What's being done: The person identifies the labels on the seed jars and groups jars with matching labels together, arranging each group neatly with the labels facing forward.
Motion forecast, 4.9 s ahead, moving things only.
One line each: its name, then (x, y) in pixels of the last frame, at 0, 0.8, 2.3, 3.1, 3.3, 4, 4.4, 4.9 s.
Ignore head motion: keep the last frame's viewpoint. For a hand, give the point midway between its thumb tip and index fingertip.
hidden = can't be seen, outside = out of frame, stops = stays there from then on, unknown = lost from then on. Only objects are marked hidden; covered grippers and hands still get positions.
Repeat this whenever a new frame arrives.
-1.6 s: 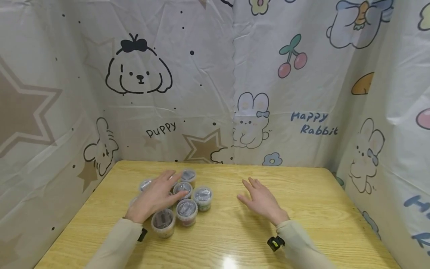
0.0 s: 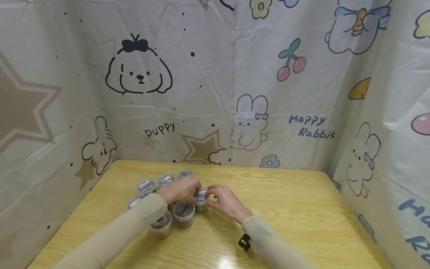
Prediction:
clear seed jar with green contents: (201, 200) (203, 199) (215, 178) (220, 177) (221, 178) (218, 177) (221, 177) (223, 176)
left hand: (198, 198) (201, 197) (214, 175) (215, 174) (215, 174) (214, 176) (216, 178) (218, 177)
right hand: (205, 199) (207, 200) (221, 179) (223, 173) (223, 173) (223, 177) (225, 179) (226, 178)

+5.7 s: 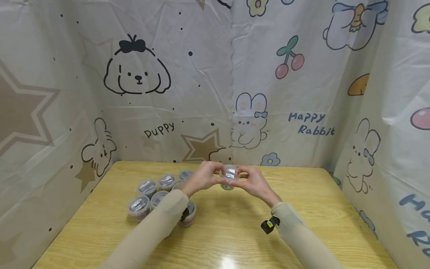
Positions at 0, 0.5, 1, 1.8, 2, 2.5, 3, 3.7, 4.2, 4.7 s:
clear seed jar with green contents: (229, 176) (233, 175) (240, 177) (247, 178) (249, 179) (253, 179) (266, 180) (288, 179) (299, 180) (298, 180)
left hand: (225, 179) (230, 178) (236, 179) (244, 179) (245, 178) (242, 177) (235, 177) (226, 179) (220, 177) (216, 174)
right hand: (232, 180) (236, 179) (243, 180) (250, 183) (251, 183) (256, 182) (268, 182) (290, 181) (299, 182) (297, 181)

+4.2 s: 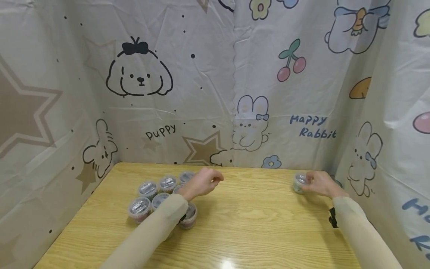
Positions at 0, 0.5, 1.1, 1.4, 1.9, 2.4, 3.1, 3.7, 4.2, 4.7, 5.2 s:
left hand: (222, 179) (217, 177) (213, 176) (213, 177) (211, 177) (211, 179) (208, 178) (202, 176) (190, 179) (183, 193) (183, 203)
right hand: (301, 185) (299, 184) (299, 184) (298, 184) (297, 184) (293, 183) (290, 175) (267, 174) (242, 184) (221, 195) (206, 200)

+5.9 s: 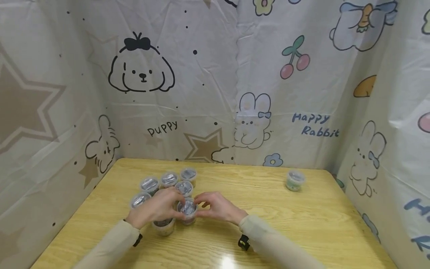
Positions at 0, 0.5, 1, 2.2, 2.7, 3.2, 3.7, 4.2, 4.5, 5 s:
clear seed jar with pink contents: (187, 211) (190, 211) (199, 201) (216, 186) (216, 184) (215, 182) (217, 180) (217, 185) (217, 184) (219, 182)
left hand: (186, 209) (190, 210) (199, 201) (211, 184) (210, 183) (211, 182) stops
right hand: (194, 208) (197, 213) (206, 202) (222, 184) (220, 181) (219, 180) (221, 180) (222, 185) (222, 183) (222, 181)

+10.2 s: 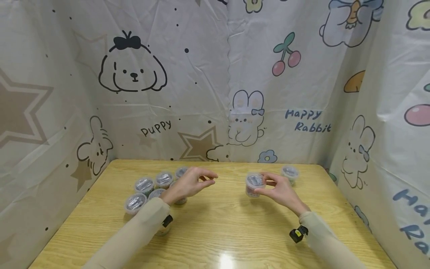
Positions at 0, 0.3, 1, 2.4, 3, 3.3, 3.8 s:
clear seed jar with pink contents: (255, 185) (266, 186) (290, 188) (297, 193) stops
right hand: (258, 186) (268, 188) (291, 189) (299, 195) stops

